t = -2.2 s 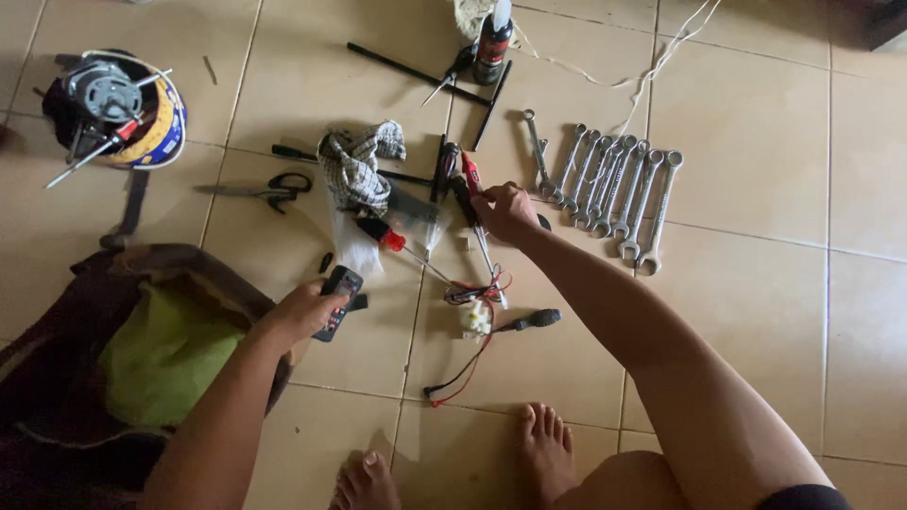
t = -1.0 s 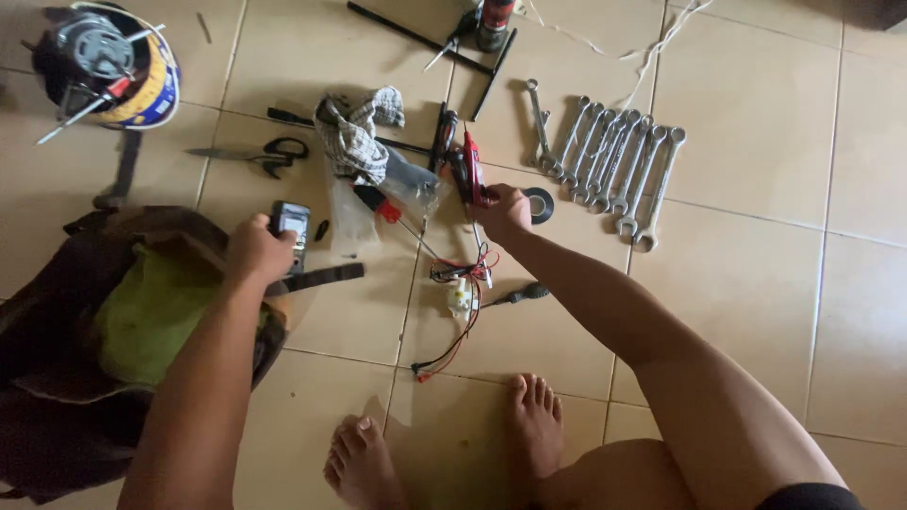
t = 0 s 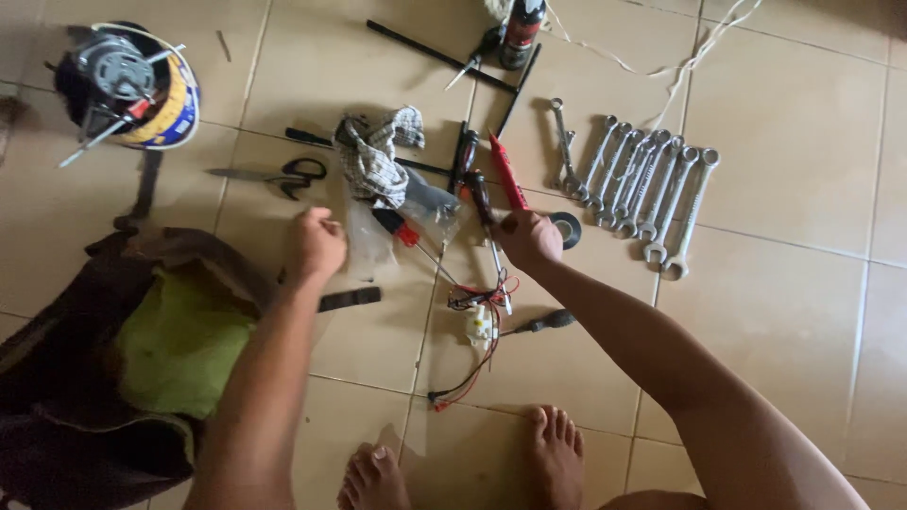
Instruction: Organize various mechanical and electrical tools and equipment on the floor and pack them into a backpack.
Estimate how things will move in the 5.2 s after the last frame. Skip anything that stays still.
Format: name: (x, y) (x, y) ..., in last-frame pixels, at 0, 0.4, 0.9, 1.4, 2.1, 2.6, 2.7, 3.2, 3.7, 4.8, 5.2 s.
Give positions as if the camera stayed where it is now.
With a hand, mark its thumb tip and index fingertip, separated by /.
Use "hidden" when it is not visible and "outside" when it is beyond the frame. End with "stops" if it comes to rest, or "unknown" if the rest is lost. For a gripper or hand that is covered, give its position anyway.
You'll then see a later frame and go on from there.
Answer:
plastic packet of white cable ties: (368, 242) (369, 239) (317, 236) (281, 224) (254, 213) (271, 206) (269, 201) (292, 203) (311, 206) (293, 201) (279, 205)
loose white cable ties: hidden hidden hidden (404, 168) (324, 80) (324, 159) (319, 154) (407, 155) (412, 165) (418, 158) (377, 67)
left hand: (333, 221)/(326, 214) (366, 225)/(344, 219) (319, 243)/(304, 237) (294, 233)/(284, 201) (275, 211)/(263, 182) (293, 200)/(267, 163) (290, 194)/(270, 158) (304, 183)/(301, 171) (329, 186)/(324, 184) (332, 192)/(329, 186) (317, 188)/(316, 177)
right hand: (490, 228)/(503, 231) (488, 228)/(505, 236) (490, 233)/(496, 230) (436, 224)/(435, 211) (373, 186)/(365, 169) (349, 216)/(356, 182) (353, 218)/(357, 181) (363, 223)/(373, 209) (367, 242)/(375, 230) (366, 235)/(369, 221) (445, 194)/(436, 169)

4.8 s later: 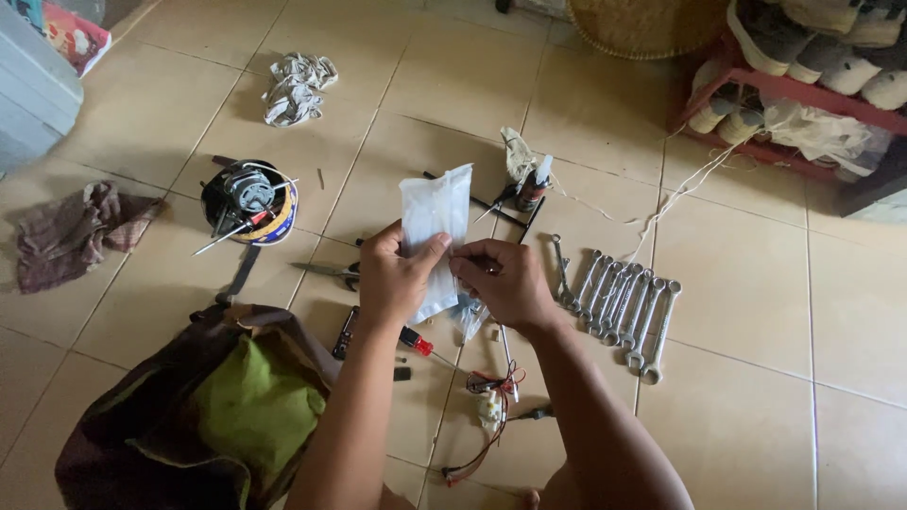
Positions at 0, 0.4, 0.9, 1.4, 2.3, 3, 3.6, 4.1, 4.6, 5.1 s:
plastic packet of white cable ties: (434, 237) (433, 235) (441, 242) (456, 245) (456, 251) (471, 259) (477, 270) (474, 266) (466, 265) (468, 259)
loose white cable ties: (489, 227) (481, 180) (530, 188) (588, 197) (583, 200) (566, 200) (529, 209) (519, 205) (532, 208) (545, 211)
left hand: (447, 237)/(440, 237) (443, 233)/(439, 229) (449, 241)/(443, 234) (457, 252)/(451, 237) (455, 255)/(452, 243) (468, 266)/(463, 256) (480, 278)/(474, 257) (478, 276)/(472, 259) (477, 269)/(471, 251) (474, 263)/(465, 246)
right hand: (456, 267)/(455, 262) (507, 241)/(504, 228) (556, 218)/(548, 206) (574, 203)/(561, 200) (563, 208)/(550, 206) (552, 206)/(542, 207) (524, 220)/(525, 220) (525, 222)/(529, 200) (507, 240)/(498, 223) (531, 219)/(535, 211)

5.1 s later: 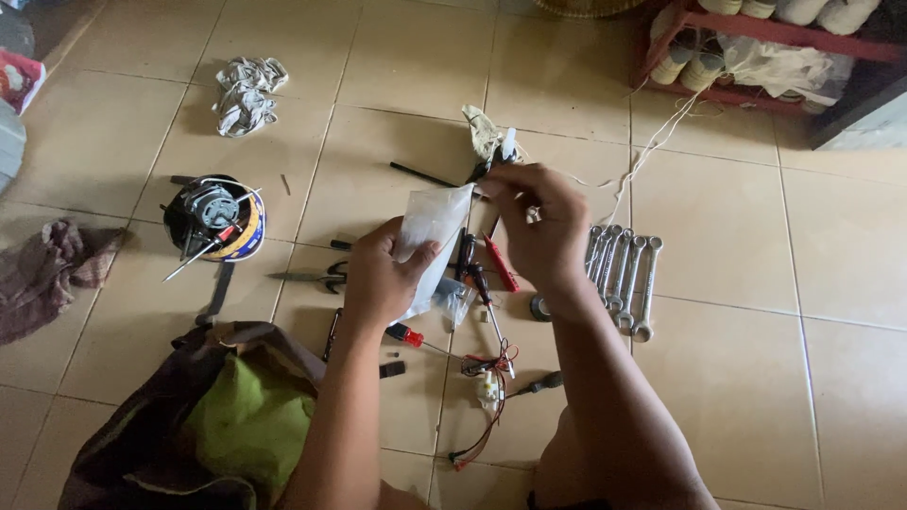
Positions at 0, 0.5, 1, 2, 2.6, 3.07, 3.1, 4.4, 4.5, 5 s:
plastic packet of white cable ties: (431, 241) (431, 242) (433, 243) (428, 251) (421, 244) (421, 227) (421, 229) (447, 280) (448, 277) (431, 287)
small clear bag of dark parts: (453, 299) (453, 299) (453, 299) (453, 299) (453, 299) (453, 299) (453, 299) (453, 299) (453, 299) (431, 311)
brown backpack with green lining: (198, 422) (198, 422) (198, 422) (198, 422) (198, 422) (198, 422) (198, 422) (192, 448) (189, 453) (197, 448)
left hand: (437, 244)/(426, 228) (433, 244)/(428, 230) (436, 247)/(429, 232) (442, 246)/(434, 232) (428, 230)/(422, 225) (403, 204)/(412, 188) (401, 206)/(410, 190) (262, 399)/(228, 392) (246, 401)/(224, 405) (208, 478)/(169, 489)
right hand: (485, 192)/(487, 183) (546, 166)/(553, 160) (538, 166)/(546, 164) (464, 224)/(447, 204) (462, 231)/(444, 194) (422, 252)/(417, 237) (421, 252)/(415, 238) (457, 298)/(460, 280) (459, 292)/(463, 280) (434, 307)/(444, 275)

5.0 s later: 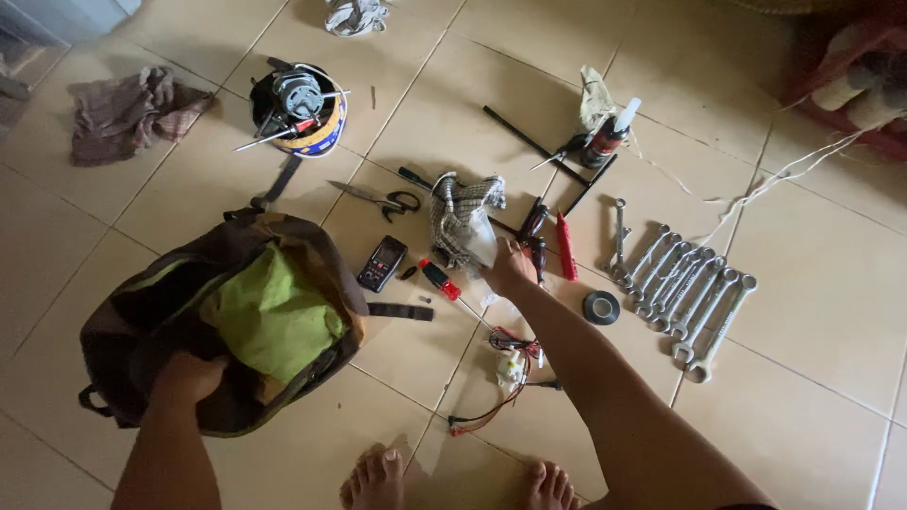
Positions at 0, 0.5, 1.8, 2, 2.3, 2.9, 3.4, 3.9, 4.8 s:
plastic packet of white cable ties: (482, 246) (537, 249) (391, 291) (427, 260) (443, 253) (450, 249) (415, 239) (397, 233) hidden
small clear bag of dark parts: (480, 264) (519, 250) (377, 303) (405, 259) (414, 252) (423, 250) (383, 244) hidden hidden
brown backpack with green lining: (227, 323) (228, 334) (309, 332) (310, 328) (319, 327) (322, 326) (317, 332) (313, 323) (315, 299)
left hand: (229, 354)/(195, 352) (248, 327)/(242, 312) (363, 288)/(363, 265) (306, 275)/(313, 263) (294, 305)/(275, 329) (294, 265)/(306, 261) (335, 262)/(343, 261) (345, 228)/(358, 206) (386, 274)/(361, 248)
right hand: (479, 267)/(499, 238) (525, 261)/(533, 252) (396, 310)/(404, 287) (414, 283)/(424, 280) (427, 268)/(432, 274) (436, 263)/(426, 262) (403, 257)/(395, 248) (407, 275)/(413, 250) (393, 230)/(407, 227)

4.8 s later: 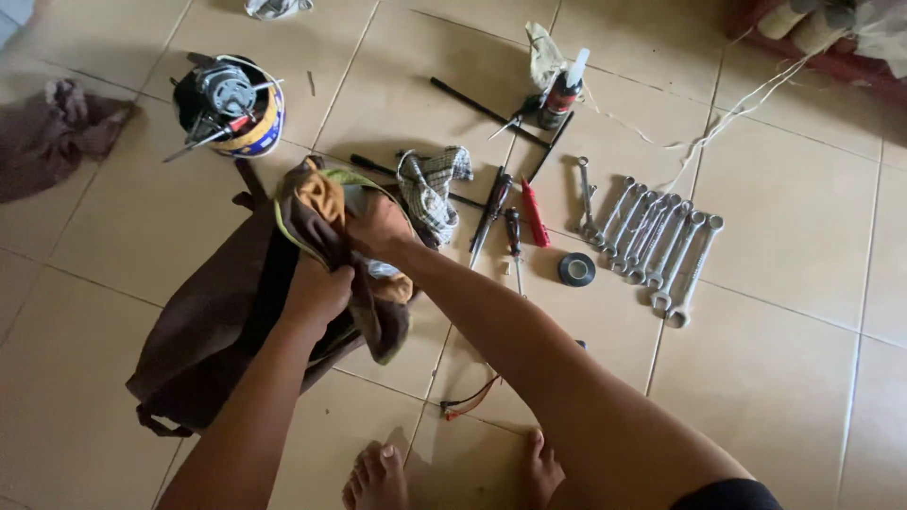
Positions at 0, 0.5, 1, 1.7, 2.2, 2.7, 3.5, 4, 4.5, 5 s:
brown backpack with green lining: (276, 305) (307, 313) (283, 292) (289, 315) (288, 321) (295, 345) stops
roll of black electrical tape: (575, 269) (575, 269) (575, 269) (554, 247) (415, 196) (408, 242) (346, 223) (329, 206) (352, 223) (371, 244)
checkered cloth rag: (432, 187) (432, 187) (432, 187) (432, 187) (432, 187) (432, 187) (432, 187) (430, 171) (392, 209) (392, 223)
left hand: (348, 268)/(318, 245) (342, 268)/(330, 279) (269, 239)/(274, 248) (339, 255)/(338, 251) (347, 251)/(338, 249) (397, 247)/(388, 220) (338, 225)/(335, 208) (323, 217)/(320, 206) (377, 222)/(368, 190) (398, 239)/(398, 218)
right hand: (350, 222)/(365, 217) (369, 239)/(377, 241) (531, 232)/(541, 223) (537, 259)/(554, 247) (445, 173)/(415, 179) (434, 209)/(411, 223) (452, 226)/(457, 195) (447, 163)/(437, 161) (411, 170)/(419, 154) (401, 196)/(414, 169)

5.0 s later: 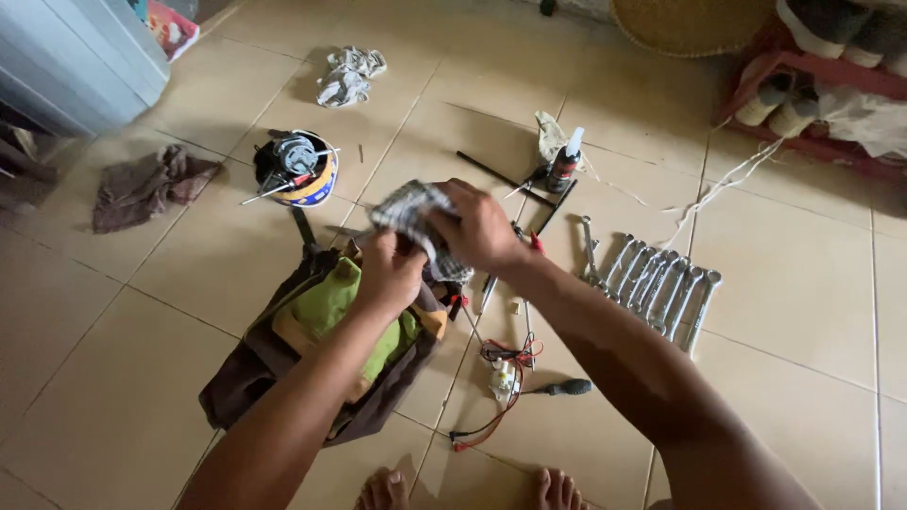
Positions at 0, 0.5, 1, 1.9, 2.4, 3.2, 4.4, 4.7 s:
roll of black electrical tape: (404, 244) (417, 207) (436, 152) (443, 186) (438, 179) (471, 198) (448, 153) (424, 135)
checkered cloth rag: (421, 222) (430, 220) (492, 178) (487, 191) (465, 195) (488, 188) (508, 153) (461, 203)
left hand: (425, 244)/(426, 229) (429, 238)/(425, 216) (424, 142)/(413, 119) (440, 138)/(441, 150) (435, 153)/(434, 145) (452, 156)/(469, 171) (418, 151)/(437, 146) (383, 131)/(415, 132)
right hand: (429, 202)/(440, 188) (435, 199)/(438, 182) (552, 115)/(490, 109) (499, 146)/(485, 141) (467, 174)/(464, 157) (503, 135)/(474, 152) (495, 163)/(500, 136) (471, 243)/(460, 221)

